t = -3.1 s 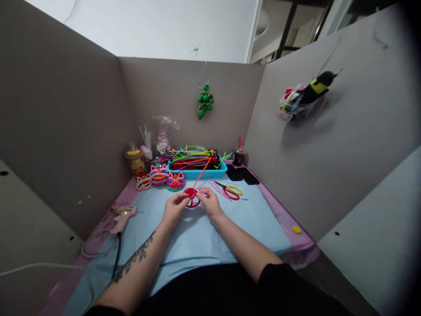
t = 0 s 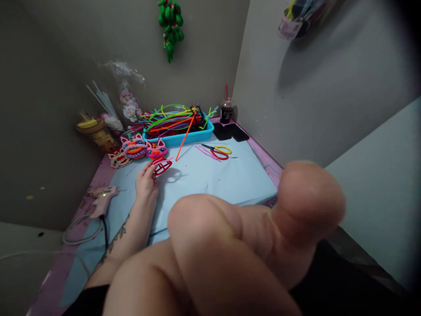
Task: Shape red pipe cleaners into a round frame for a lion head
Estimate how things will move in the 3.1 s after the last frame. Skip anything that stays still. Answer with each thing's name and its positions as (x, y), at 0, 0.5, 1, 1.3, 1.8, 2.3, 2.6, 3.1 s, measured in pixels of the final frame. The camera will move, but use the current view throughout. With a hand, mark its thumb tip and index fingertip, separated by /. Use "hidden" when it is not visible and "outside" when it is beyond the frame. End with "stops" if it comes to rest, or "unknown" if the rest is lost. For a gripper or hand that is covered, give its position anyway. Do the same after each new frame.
left hand: (156, 162)/(153, 160) (155, 161)/(153, 160) (155, 163)/(151, 160) (154, 163)/(150, 159) (159, 164)/(156, 159) (161, 165)/(159, 160) (164, 166)/(162, 159) (166, 167)/(158, 156)

